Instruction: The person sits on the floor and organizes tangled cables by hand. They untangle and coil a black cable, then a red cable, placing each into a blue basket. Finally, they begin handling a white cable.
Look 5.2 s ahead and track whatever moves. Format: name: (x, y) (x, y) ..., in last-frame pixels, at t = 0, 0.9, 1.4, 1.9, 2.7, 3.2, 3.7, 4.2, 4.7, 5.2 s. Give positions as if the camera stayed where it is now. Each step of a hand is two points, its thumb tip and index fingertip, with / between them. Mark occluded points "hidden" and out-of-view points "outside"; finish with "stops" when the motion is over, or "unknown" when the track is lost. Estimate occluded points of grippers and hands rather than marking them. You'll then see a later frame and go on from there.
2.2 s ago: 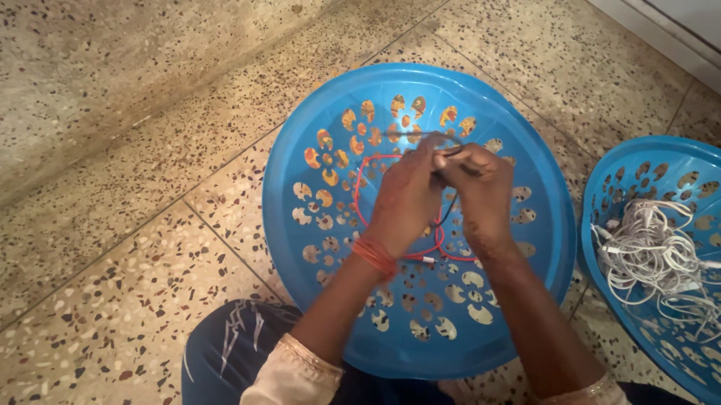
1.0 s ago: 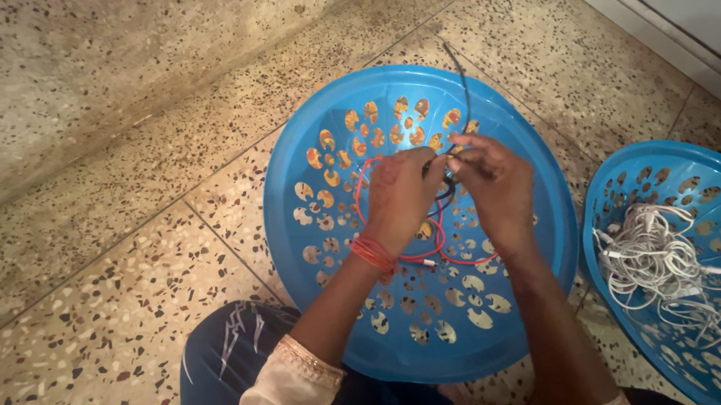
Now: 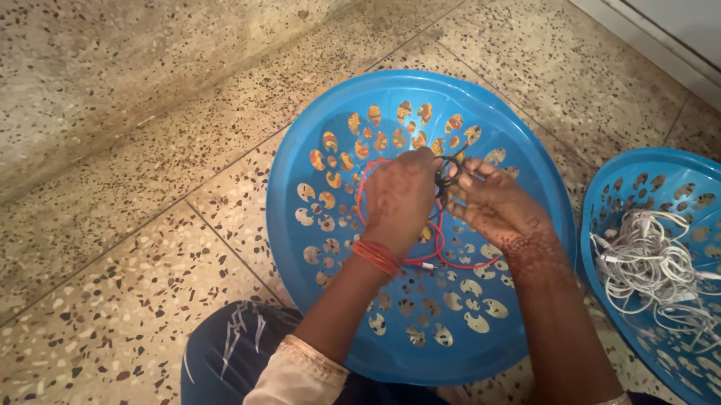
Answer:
black cable: (445, 178) (443, 179) (438, 182) (444, 170) (456, 161) (454, 162) (459, 183) (453, 168) (447, 177) (438, 175)
left hand: (439, 164)/(427, 173) (438, 158)/(429, 171) (433, 159)/(424, 171) (434, 147)/(429, 158) (435, 181)/(434, 189) (414, 163)/(409, 162) (455, 196)/(457, 156) (442, 170)/(429, 155) (426, 162)/(428, 138) (411, 161)/(418, 138)
right hand: (464, 180)/(469, 169) (464, 161)/(470, 158) (512, 135)/(516, 137) (472, 155)/(469, 150) (491, 132)/(494, 130) (489, 135)/(491, 135) (475, 140)/(469, 142) (486, 154)/(448, 157) (471, 173)/(466, 174) (482, 192)/(475, 200)

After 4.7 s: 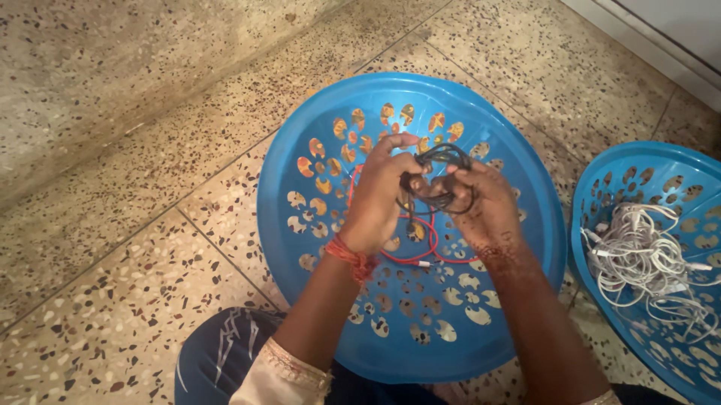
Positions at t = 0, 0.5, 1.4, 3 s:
black cable: (437, 179) (427, 178) (445, 171) (430, 211)
left hand: (415, 165)/(417, 141) (400, 164)/(407, 140) (401, 199)/(385, 158) (398, 225)/(391, 200)
right hand: (460, 174)/(455, 175) (471, 194)/(464, 202) (420, 192)/(416, 193) (411, 243)/(415, 218)

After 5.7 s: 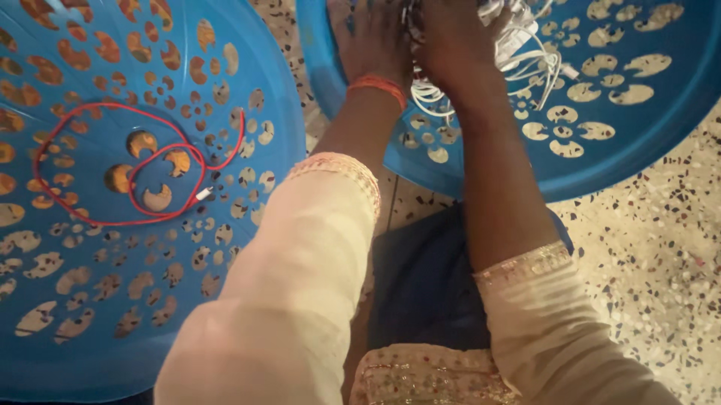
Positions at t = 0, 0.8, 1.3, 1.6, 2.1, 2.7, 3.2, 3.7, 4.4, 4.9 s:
black cable: (415, 17) (448, 18) (470, 18) (477, 24) (477, 33) (455, 98) stops
left hand: (409, 36)/outside (397, 39)/(389, 1) (395, 42)/(380, 6) (393, 46)/(377, 11) (393, 66)/(383, 31) (417, 59)/(397, 17) (405, 56)/(382, 5) (373, 65)/(349, 12) (293, 116)/(261, 69) (228, 188)/(189, 155)

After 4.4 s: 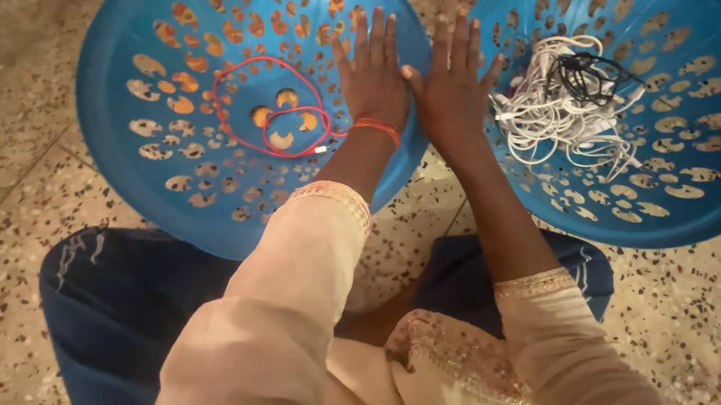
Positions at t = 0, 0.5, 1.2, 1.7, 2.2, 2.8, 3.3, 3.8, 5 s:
red cable with white plug: (276, 113) (276, 113) (276, 113) (276, 113) (276, 113) (228, 128) (243, 129) (211, 107) (228, 127)
left hand: (399, 67)/(388, 18) (315, 115)/(295, 75) (281, 158)/(262, 130) (274, 155)/(264, 130) (292, 172)/(261, 136) (278, 165)/(258, 140) (253, 131)/(255, 128) (217, 38)/(211, 29) (253, 85)/(261, 76)
right hand: (405, 70)/(446, 20) (319, 126)/(338, 78) (283, 171)/(282, 136) (282, 172)/(283, 137) (287, 178)/(285, 143) (287, 172)/(283, 138) (308, 134)/(299, 125) (256, 124)/(255, 129) (277, 105)/(275, 119)

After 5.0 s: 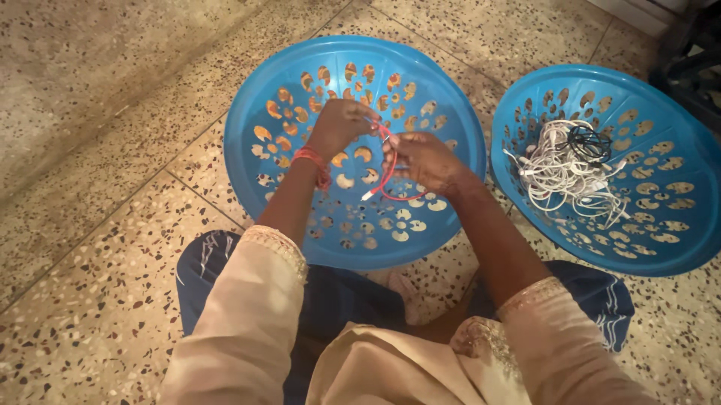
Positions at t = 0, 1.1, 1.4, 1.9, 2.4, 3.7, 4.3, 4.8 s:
red cable with white plug: (389, 152) (383, 89) (378, 94) (378, 141) (371, 151) (370, 168) (362, 127) (377, 108)
left hand: (376, 123)/(378, 117) (380, 137)/(384, 147) (383, 143)/(388, 159) (375, 156)/(378, 164) (356, 150)/(349, 151) (368, 124)/(375, 118) (368, 140)/(370, 149) (379, 175)/(377, 173)
right hand: (393, 139)/(387, 149) (391, 70)/(380, 65) (387, 73)/(377, 72) (362, 118)/(352, 121) (367, 144)/(368, 157) (382, 139)/(378, 125) (391, 90)/(388, 91) (380, 97)/(380, 92)

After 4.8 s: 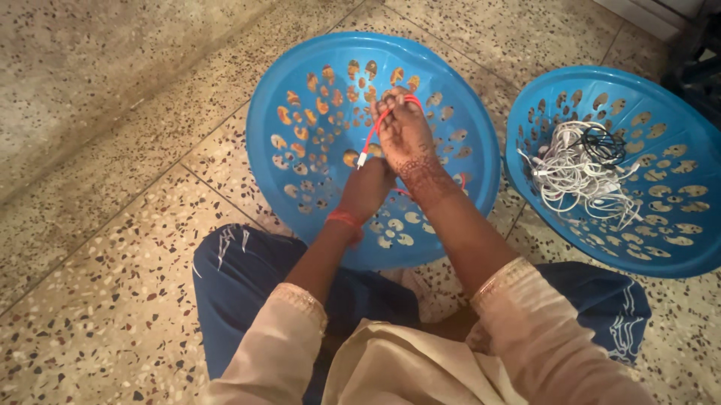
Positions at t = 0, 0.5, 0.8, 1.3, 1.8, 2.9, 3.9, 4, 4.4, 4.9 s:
red cable with white plug: (392, 110) (402, 110) (400, 110) (394, 129) (389, 142) (389, 160) (390, 162) (390, 162) (394, 172) (387, 145)
left hand: (391, 177)/(389, 175) (392, 183)/(393, 178) (375, 170)/(381, 171) (373, 177)/(366, 178) (364, 163)/(361, 162) (368, 160)/(370, 155) (373, 147)/(378, 138) (374, 144)/(381, 132) (390, 130)/(398, 118) (395, 127)/(406, 139)
right hand: (395, 99)/(395, 94) (388, 111)/(383, 112) (404, 99)/(400, 99) (379, 135)/(371, 141) (375, 155)/(372, 161) (375, 173)/(373, 184) (384, 164)/(379, 173) (384, 164)/(378, 170) (403, 151)/(394, 144) (418, 108)/(417, 99)

